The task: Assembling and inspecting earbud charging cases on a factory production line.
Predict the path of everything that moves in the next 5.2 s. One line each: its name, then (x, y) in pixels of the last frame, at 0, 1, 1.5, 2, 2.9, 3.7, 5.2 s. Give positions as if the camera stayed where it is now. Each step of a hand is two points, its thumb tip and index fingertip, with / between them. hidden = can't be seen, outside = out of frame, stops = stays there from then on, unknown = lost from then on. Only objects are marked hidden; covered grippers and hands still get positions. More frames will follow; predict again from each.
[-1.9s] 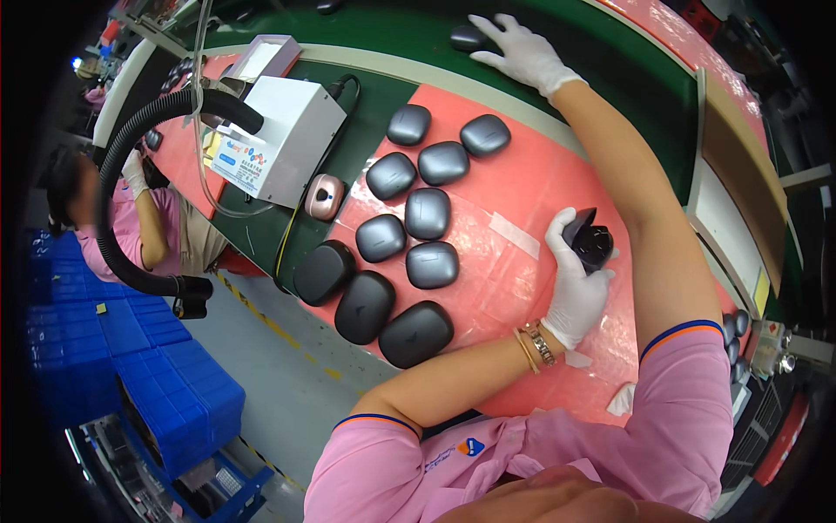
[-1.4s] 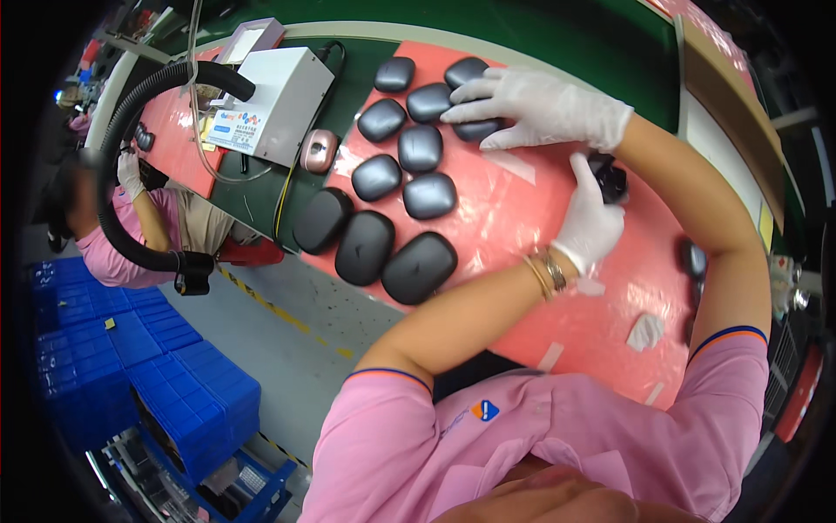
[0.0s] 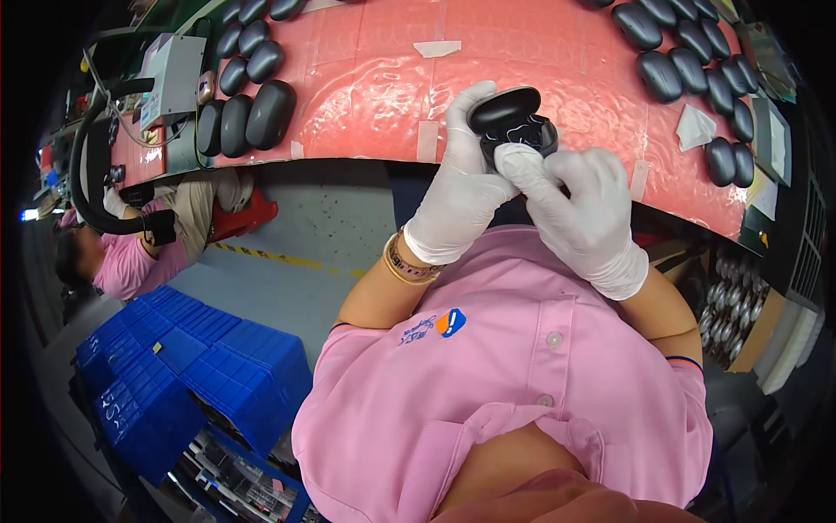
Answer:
dark gray earbud charging case: (513, 128) (514, 144) (520, 148) (535, 142) (522, 146) (527, 143) (656, 97)
dark gray earbud charging case: (720, 161) (720, 161) (720, 161) (720, 161) (720, 161) (720, 161) (727, 176)
dark gray earbud charging case: (742, 165) (742, 165) (742, 165) (742, 165) (742, 165) (742, 165) (716, 208)
white wiping cloth: (517, 162) (560, 164) (563, 145) (572, 130) (535, 165) (552, 91) (552, 91)
left hand: (528, 176)/(490, 86) (525, 191)/(493, 97) (510, 212)/(526, 120) (511, 143)/(515, 97) (535, 193)/(504, 106) (469, 118)/(529, 108) (635, 96)/(668, 76)
right hand: (548, 185)/(508, 157) (578, 184)/(555, 164) (575, 174)/(560, 139) (576, 163)/(568, 121) (568, 177)/(531, 157) (541, 181)/(538, 102) (690, 206)/(706, 186)

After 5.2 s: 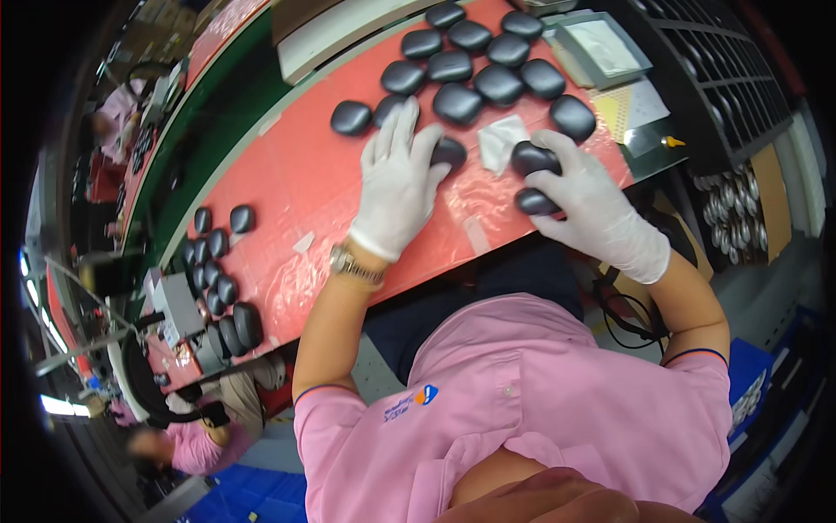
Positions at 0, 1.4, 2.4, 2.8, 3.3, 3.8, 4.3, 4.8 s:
dark gray earbud charging case: (350, 118) (342, 124) (338, 165) (408, 131) hidden hidden hidden hidden
dark gray earbud charging case: (391, 111) (391, 111) (393, 142) (419, 174) hidden hidden hidden hidden
dark gray earbud charging case: (457, 103) (457, 103) (419, 166) (465, 215) hidden hidden hidden hidden
left hand: (435, 170)/(438, 132) (333, 148)/(326, 117) (338, 181)/(320, 157) (390, 155)/(390, 117) (331, 157)/(325, 141) (323, 171)/(316, 157) (306, 139)/(299, 125) (229, 108)/(211, 102)
right hand: (545, 207)/(541, 178) (635, 83)/(633, 73) (417, 192)/(403, 162) (470, 242)/(442, 205) (772, 86)/(786, 95) (759, 87)/(763, 102) (727, 28)/(719, 11) (455, 128)/(422, 104)

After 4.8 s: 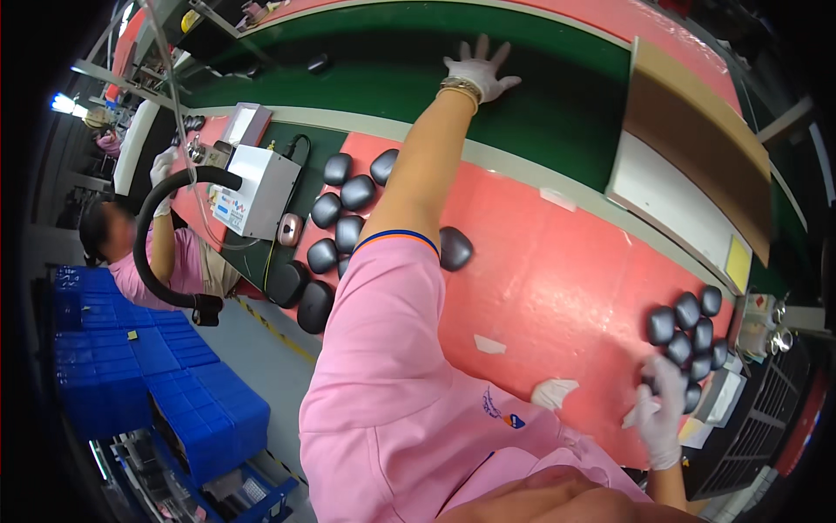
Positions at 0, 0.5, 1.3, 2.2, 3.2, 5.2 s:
dark gray earbud charging case: (452, 248) (452, 248) (452, 248) hidden (425, 266) (434, 279)
dark gray earbud charging case: (691, 396) (691, 396) (691, 396) (766, 474) hidden hidden
left hand: (509, 77)/(498, 46) (346, 56)/(325, 47) (465, 154)/(483, 130) (451, 279)/(450, 250) (436, 269)/(410, 238) (438, 269)/(414, 241)
right hand: (645, 392)/(654, 362) (586, 402)/(587, 379) (638, 403)/(653, 387) unknown

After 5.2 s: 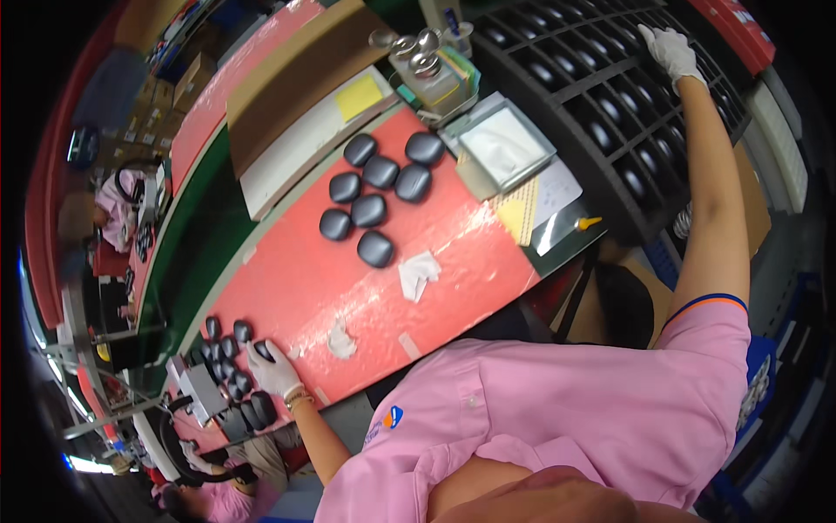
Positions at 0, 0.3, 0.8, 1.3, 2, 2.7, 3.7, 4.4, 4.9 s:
dark gray earbud charging case: hidden hidden (270, 389) (350, 384) (363, 388) (328, 435) (279, 453) (329, 364) (331, 360)
white wiping cloth: (341, 341) (341, 341) (341, 341) (341, 341) (341, 341) (341, 341) (341, 341) (330, 137) (314, 241)
left hand: (267, 343)/(247, 344) (276, 345)/(250, 338) (274, 400)/(254, 401) (349, 399)/(338, 373) (370, 405)/(356, 384) (337, 446)/(308, 415) (280, 460)/(276, 442) (339, 377)/(315, 341) (340, 374)/(322, 337)
right hand: (644, 32)/(652, 26) (501, 118)/(482, 85) (366, 363)/(344, 353) (362, 394)/(342, 371) (363, 381)/(350, 365) (307, 391)/(308, 383) (340, 318)/(330, 308) (348, 135)/(334, 123) (413, 40)/(427, 37)

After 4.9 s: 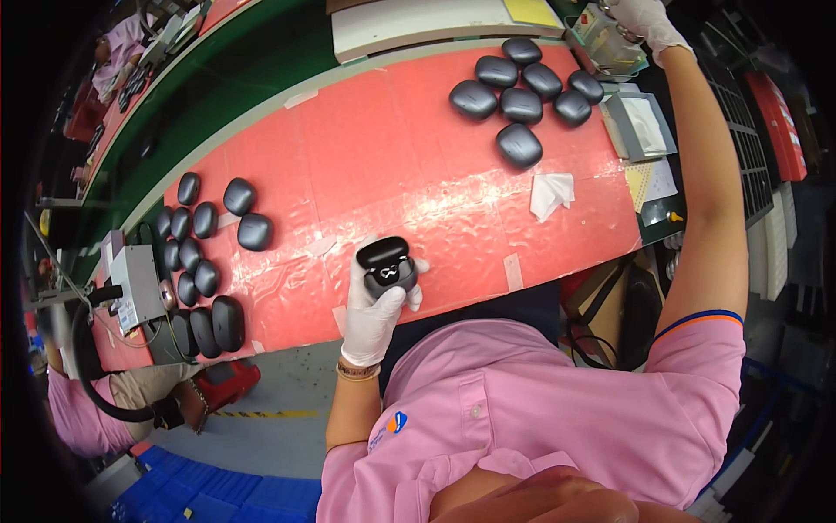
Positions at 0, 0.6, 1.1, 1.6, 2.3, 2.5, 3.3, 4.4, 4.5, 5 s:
dark gray earbud charging case: (388, 267) (395, 269) (402, 265) (393, 270) (418, 278) (400, 267) stops
white wiping cloth: (507, 89) (407, 211) (420, 211) (402, 243) (443, 255) (463, 240) (419, 260) (454, 239) (453, 235) (428, 261)
left hand: (403, 289)/(377, 232) (406, 282)/(410, 242) (419, 274)/(419, 244) (394, 270)/(414, 244) (448, 308)/(405, 242) (437, 293)/(379, 230) (421, 290)/(390, 240) (427, 291)/(390, 242) (427, 293)/(383, 237) (435, 294)/(389, 241)
right hand: (610, 11)/(617, 17) (451, 202)/(410, 209) (454, 215)/(423, 204) (443, 248)/(400, 235) (475, 263)/(452, 256) (469, 264)/(447, 250) (446, 274)/(418, 259) (469, 259)/(452, 264) (470, 252)/(447, 248) (454, 273)/(420, 256)

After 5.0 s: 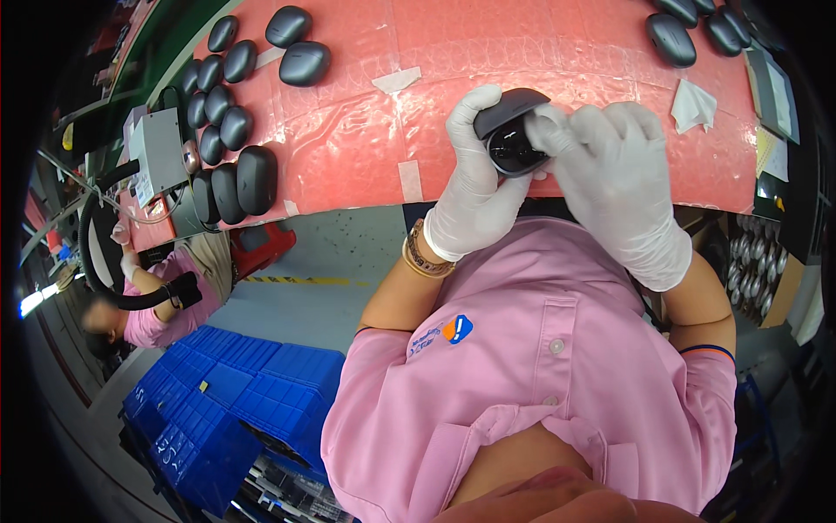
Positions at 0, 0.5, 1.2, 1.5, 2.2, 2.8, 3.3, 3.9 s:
dark gray earbud charging case: (513, 132) (504, 129) (497, 129) (488, 122) (514, 137) (717, 51) (741, 77) (721, 72)
dark gray earbud charging case: hidden hidden hidden hidden hidden outside outside (382, 73)
white wiping cloth: (545, 128) (542, 135) (535, 145) (560, 80) (569, 85) stops
left hand: (535, 175)/(497, 89) (525, 171)/(486, 90) (522, 178)/(482, 92) (496, 163)/(485, 89) (491, 149)/(490, 102) outside outside (432, 95)/(368, 39)
right hand: (570, 155)/(536, 119) (569, 169)/(531, 136) (562, 182)/(522, 144) (577, 117)/(557, 76) (532, 167)/(513, 99) (748, 66)/(710, 40) (737, 75)/(747, 64) (676, 90)/(685, 54)

